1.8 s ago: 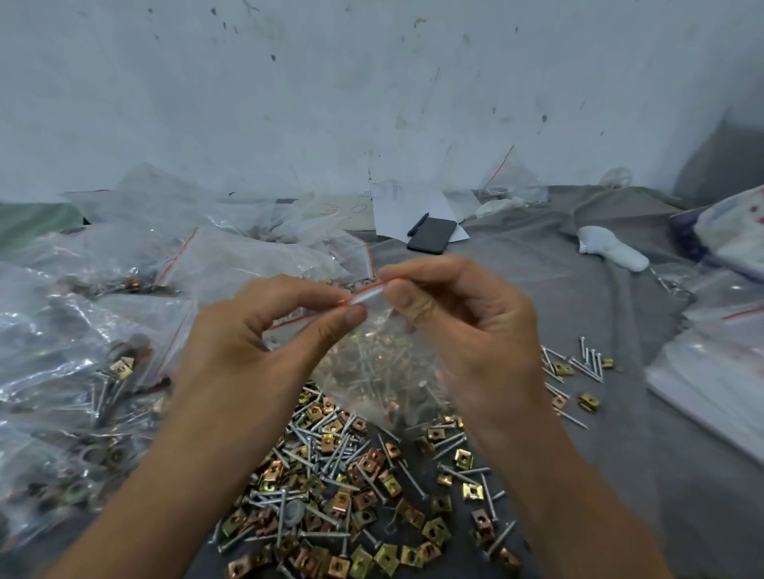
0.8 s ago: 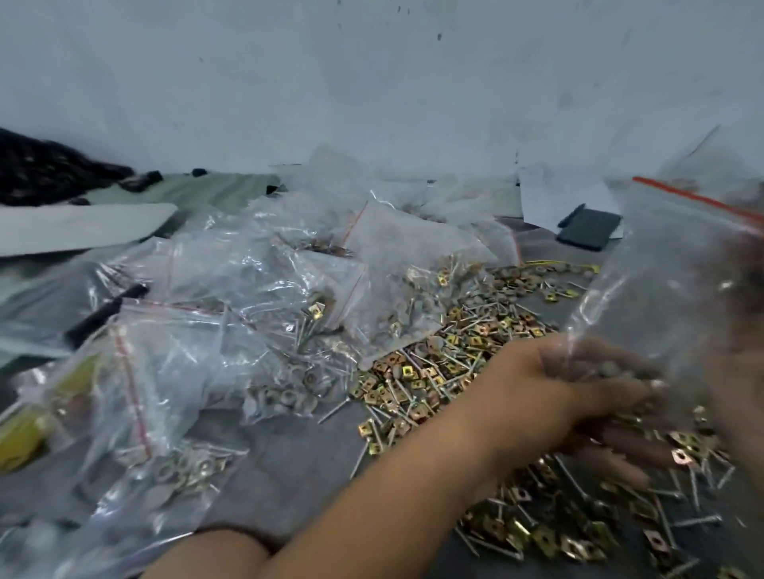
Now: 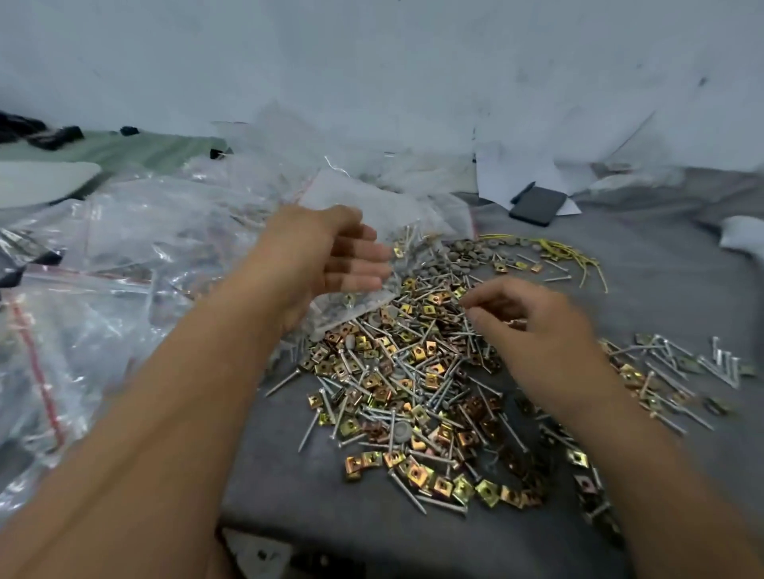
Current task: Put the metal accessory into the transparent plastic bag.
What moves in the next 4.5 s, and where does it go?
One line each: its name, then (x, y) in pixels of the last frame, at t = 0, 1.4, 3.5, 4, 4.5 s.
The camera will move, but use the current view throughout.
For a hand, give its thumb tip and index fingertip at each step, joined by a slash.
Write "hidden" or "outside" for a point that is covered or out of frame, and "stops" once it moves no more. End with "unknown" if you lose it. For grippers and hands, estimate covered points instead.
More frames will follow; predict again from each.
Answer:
left hand: (356, 220)/(368, 244) (333, 272)/(334, 265) unknown
right hand: (471, 309)/(462, 304) (415, 346)/(395, 313) unknown

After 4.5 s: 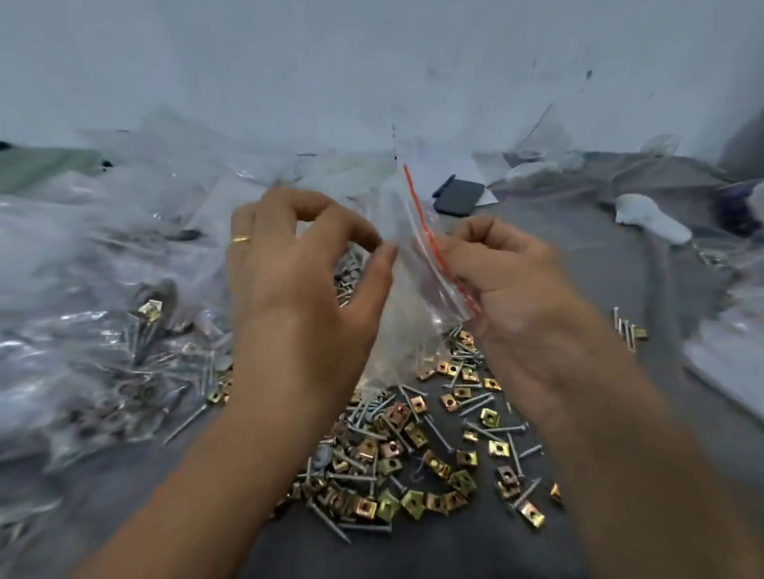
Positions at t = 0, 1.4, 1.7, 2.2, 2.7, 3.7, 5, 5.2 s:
clear zip bag with red strip: (406, 281) (412, 296) (402, 292) (408, 278) (413, 281) (335, 258) (392, 290) (385, 293)
brass-colored square metal clips: hidden hidden hidden hidden hidden (479, 351) (439, 265) (402, 270)
left hand: (391, 238)/(372, 237) (458, 381)/(403, 204) (445, 350)/(405, 216) (439, 326)/(409, 207) (462, 347)/(420, 208) (371, 250)/(318, 195) (425, 340)/(405, 229) (431, 337)/(405, 233)
right hand: (415, 242)/(442, 250) (433, 292)/(452, 252) (442, 277)/(460, 242) (403, 292)/(427, 226) (421, 277)/(438, 215) (462, 370)/(436, 357) (440, 282)/(443, 270) (414, 269)/(414, 258)

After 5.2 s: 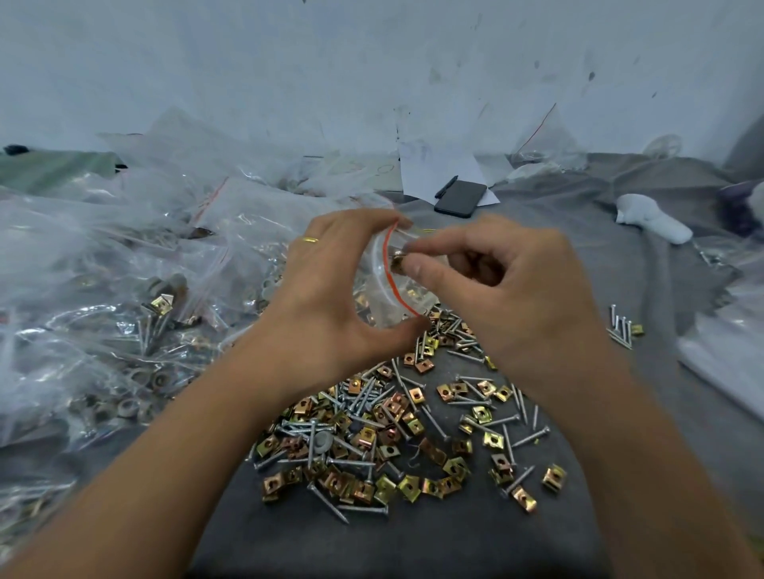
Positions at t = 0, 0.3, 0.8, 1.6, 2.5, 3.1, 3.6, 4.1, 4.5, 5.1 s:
clear zip bag with red strip: (384, 284) (371, 272) (348, 261) (379, 270) (365, 268) (341, 253) (347, 255) (347, 258) (345, 258) (376, 266)
brass-colored square metal clips: hidden hidden (431, 350) (454, 246) hidden hidden hidden hidden hidden hidden
brass-colored square metal clips: hidden hidden hidden hidden hidden (447, 329) (444, 337) (452, 331) (456, 271) (438, 237)
left hand: (428, 326)/(404, 227) (419, 297)/(382, 217) (396, 267)/(354, 206) (411, 311)/(389, 221) (403, 296)/(373, 207) (378, 271)/(344, 197) (384, 275)/(350, 204) (383, 275)/(348, 203) (382, 273)/(351, 204) (410, 304)/(388, 218)
right hand: (411, 260)/(411, 249) (459, 253)/(451, 259) (421, 354)/(422, 354) (466, 258)/(453, 245) (444, 326)/(446, 317) (436, 319)/(439, 326) (432, 334)/(441, 331) (443, 324)/(454, 336) (462, 272)/(452, 276) (449, 253)/(447, 234)

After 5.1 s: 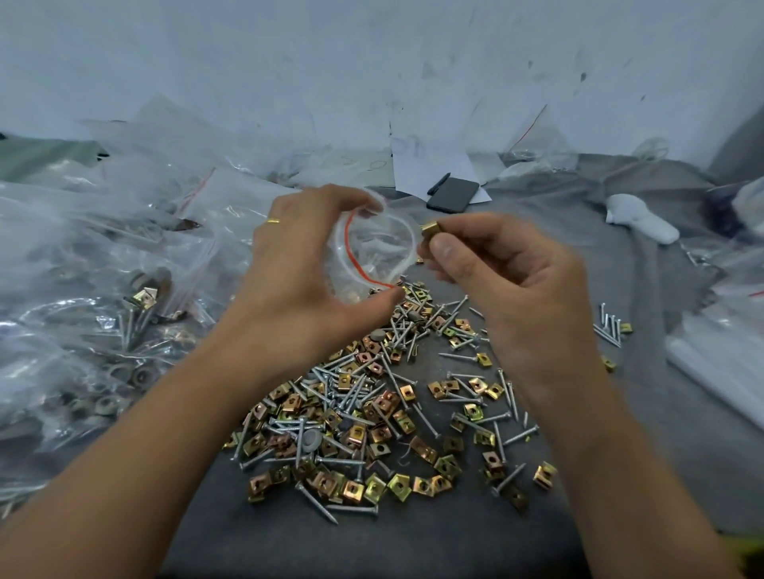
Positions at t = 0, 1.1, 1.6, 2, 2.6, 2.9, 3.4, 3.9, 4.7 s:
clear zip bag with red strip: (368, 260) (263, 266) (290, 271) (373, 266) (360, 265) (324, 261) (318, 256) (316, 254) (384, 278)
silver screws: hidden (407, 328) (411, 309) (442, 225) hidden hidden hidden hidden hidden
silver screws: hidden hidden hidden hidden hidden hidden (405, 342) (421, 305) (426, 260)
left hand: (402, 299)/(381, 211) (269, 160)/(271, 177) (319, 194)/(286, 197) (415, 300)/(383, 225) (411, 277)/(366, 218) (376, 239)/(329, 199) (373, 235)/(327, 199) (371, 233)/(324, 196) (421, 313)/(398, 233)
right hand: (443, 248)/(441, 228) (412, 334)/(394, 317) (419, 313)/(414, 310) (450, 245)/(446, 236) (444, 247)/(436, 231) (412, 334)/(390, 328) (405, 341)/(397, 324) (412, 313)/(414, 306) (419, 273)/(409, 252)

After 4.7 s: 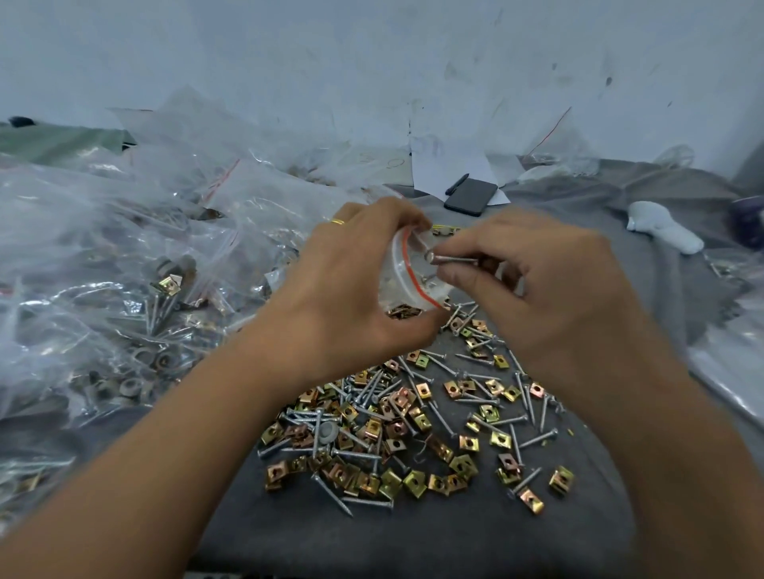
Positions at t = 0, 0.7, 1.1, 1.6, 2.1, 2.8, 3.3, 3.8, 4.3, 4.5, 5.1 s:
clear zip bag with red strip: (408, 275) (354, 251) (351, 250) (383, 257) (400, 274) (289, 254) (285, 244) (293, 241) (292, 244) stops
silver screw: hidden (431, 354) (439, 350) (455, 270) (406, 235) hidden hidden hidden hidden hidden hidden
left hand: (445, 310)/(424, 230) (409, 241)/(363, 191) (403, 241)/(359, 193) (423, 289)/(393, 216) (447, 309)/(421, 231) (313, 172)/(268, 152) (305, 151)/(260, 139) (305, 149)/(262, 140) (308, 150)/(270, 143) (311, 151)/(271, 145) (314, 156)/(277, 150)
right hand: (444, 270)/(435, 249) (424, 363)/(436, 351) (450, 352)/(460, 351) (456, 278)/(461, 303) (410, 254)/(407, 250) (430, 255)/(419, 249) (409, 251)/(395, 237) (397, 252)/(395, 246) (393, 257)/(387, 247) (395, 259)/(382, 247) (393, 250)/(384, 248)

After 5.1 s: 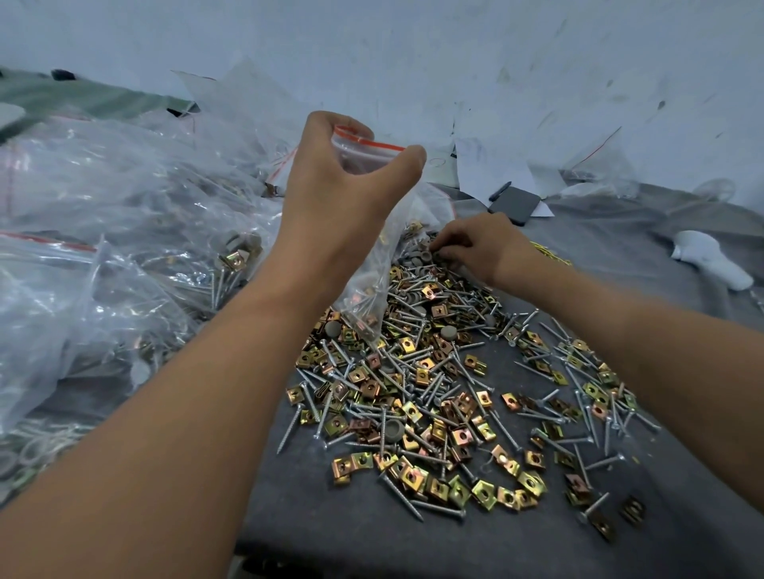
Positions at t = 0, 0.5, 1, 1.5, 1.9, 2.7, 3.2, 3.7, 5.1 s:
clear zip bag with red strip: (375, 239) (378, 241) (377, 244) (471, 234) (466, 226) (453, 211) (401, 213) (399, 207) (466, 209)
gray plastic screw caps: (437, 251) (437, 252) (440, 249) (538, 153) (496, 194) hidden hidden hidden hidden
left hand: (415, 146)/(371, 135) (418, 150)/(372, 135) (419, 155)/(375, 139) (516, 271)/(473, 191) (521, 261)/(473, 175) (502, 241)/(456, 168) (452, 196)/(401, 149) (449, 189)/(396, 147) (519, 239)/(435, 157)
right hand: (443, 250)/(435, 248) (444, 258)/(434, 249) (447, 261)/(438, 249) (542, 165)/(538, 138) (500, 219)/(499, 182) (557, 122)/(520, 122) (498, 243)/(492, 237) (497, 248)/(479, 243) (515, 214)/(543, 189)

